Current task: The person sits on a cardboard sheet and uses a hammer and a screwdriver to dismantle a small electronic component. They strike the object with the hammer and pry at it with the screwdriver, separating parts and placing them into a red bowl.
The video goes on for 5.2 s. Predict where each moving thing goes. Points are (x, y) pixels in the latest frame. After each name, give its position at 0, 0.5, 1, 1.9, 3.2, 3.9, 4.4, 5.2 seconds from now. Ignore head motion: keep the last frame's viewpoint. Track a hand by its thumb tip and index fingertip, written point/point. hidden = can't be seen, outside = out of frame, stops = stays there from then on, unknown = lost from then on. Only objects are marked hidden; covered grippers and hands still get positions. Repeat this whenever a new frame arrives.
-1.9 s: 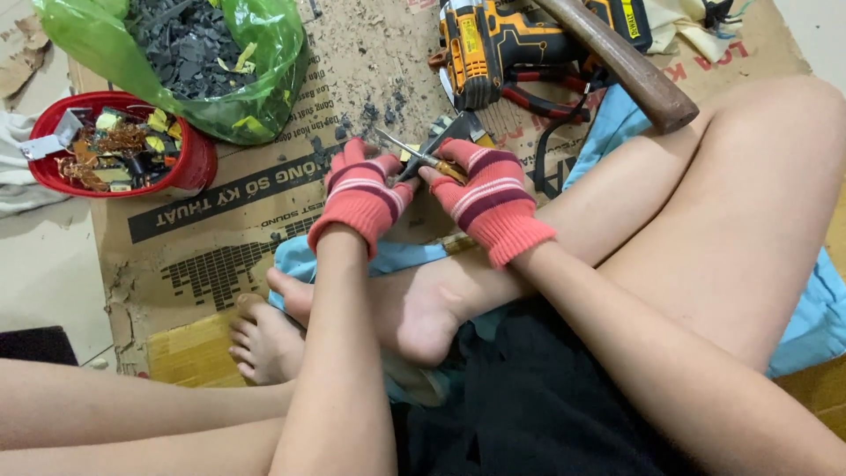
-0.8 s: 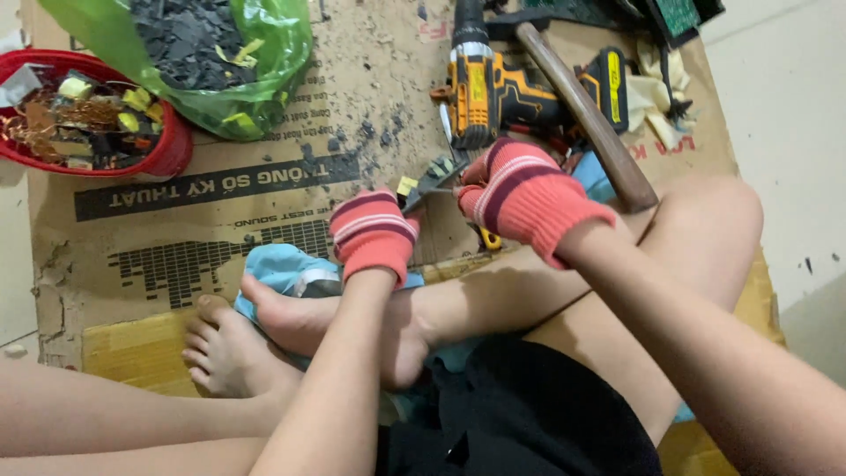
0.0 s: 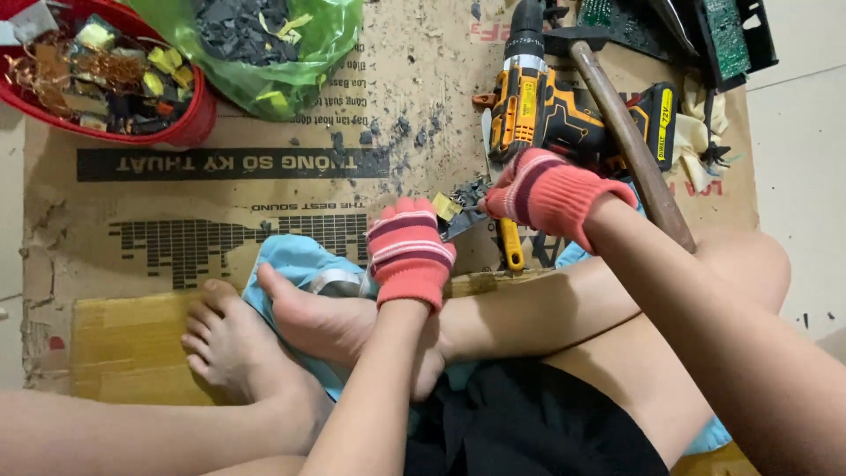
amber-handled screwdriver: (481, 206) (490, 222) (487, 235) (492, 237) hidden (491, 233) (480, 224) (493, 224)
left hand: (459, 248)/(425, 219) (466, 260)/(416, 196) (433, 214)/(412, 178) (394, 190)/(349, 160) (398, 196)/(354, 163) (395, 191)/(358, 163) stops
right hand: (484, 209)/(492, 206) (498, 220)/(503, 221) (482, 252)/(487, 238) (486, 213)/(515, 209) (481, 213)/(501, 209) (497, 250)/(493, 235) (488, 228)/(485, 247) (497, 234)/(488, 240)

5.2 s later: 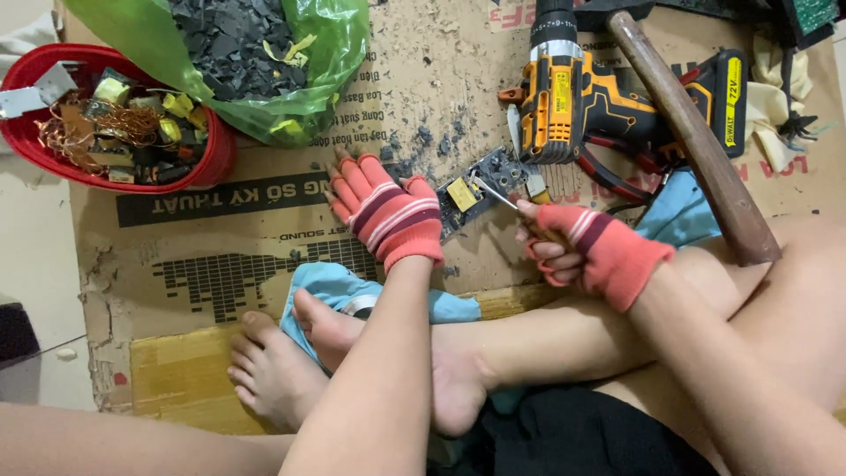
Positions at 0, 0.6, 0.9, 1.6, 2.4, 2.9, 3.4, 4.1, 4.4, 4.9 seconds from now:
amber-handled screwdriver: (521, 213) (513, 194) (499, 189) (477, 163) (469, 148) hidden hidden hidden hidden (336, 94)
small circuit board with yellow transformer: (477, 189) (471, 180) (467, 174) (465, 166) (462, 159) (455, 152) (445, 140) (448, 124) (447, 110) (434, 109)
left hand: (416, 180)/(367, 156) (417, 179)/(366, 153) (410, 176)/(366, 147) (411, 177)/(372, 144) (412, 169)/(376, 139) (401, 161)/(374, 139) (390, 156)/(362, 134) (387, 160)/(354, 135) (382, 152)/(359, 143) (384, 152)/(349, 138)
right hand: (525, 225)/(516, 231) (518, 190)/(520, 220) (503, 178)/(503, 211) (479, 180)/(482, 166) (465, 168)/(474, 111) (435, 70)/(432, 85) (355, 16)/(368, 47) (307, 76)/(323, 90) (307, 74)/(324, 89) (335, 119)/(349, 133)

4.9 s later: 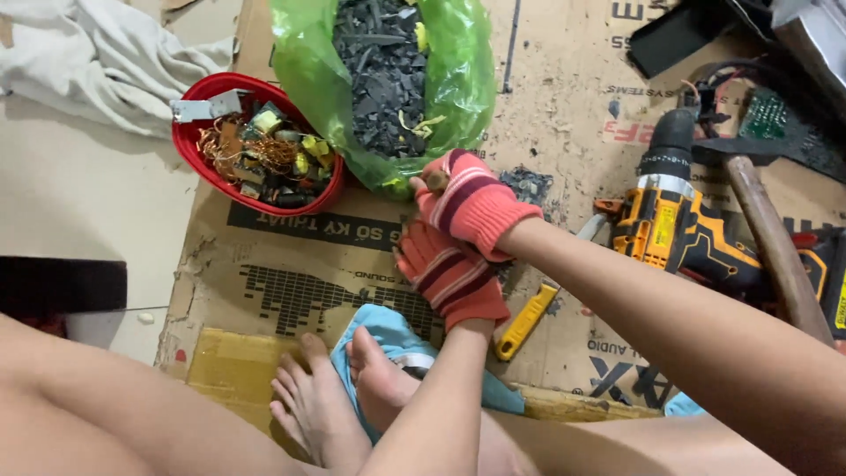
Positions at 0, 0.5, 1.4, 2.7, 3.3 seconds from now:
amber-handled screwdriver: (434, 182) (531, 138) (655, 380) (626, 312) (644, 322)
small circuit board with yellow transformer: (514, 206) (521, 248) (551, 251) (554, 227) (558, 224)
left hand: (459, 232)/(432, 214) (479, 239)/(454, 211) (560, 215)/(540, 207) (555, 257)/(528, 219) (552, 247)/(526, 223)
right hand: (427, 203)/(434, 215) (530, 124)/(546, 136) (753, 373)/(667, 367) (715, 302)/(643, 299) (727, 307)/(651, 300)

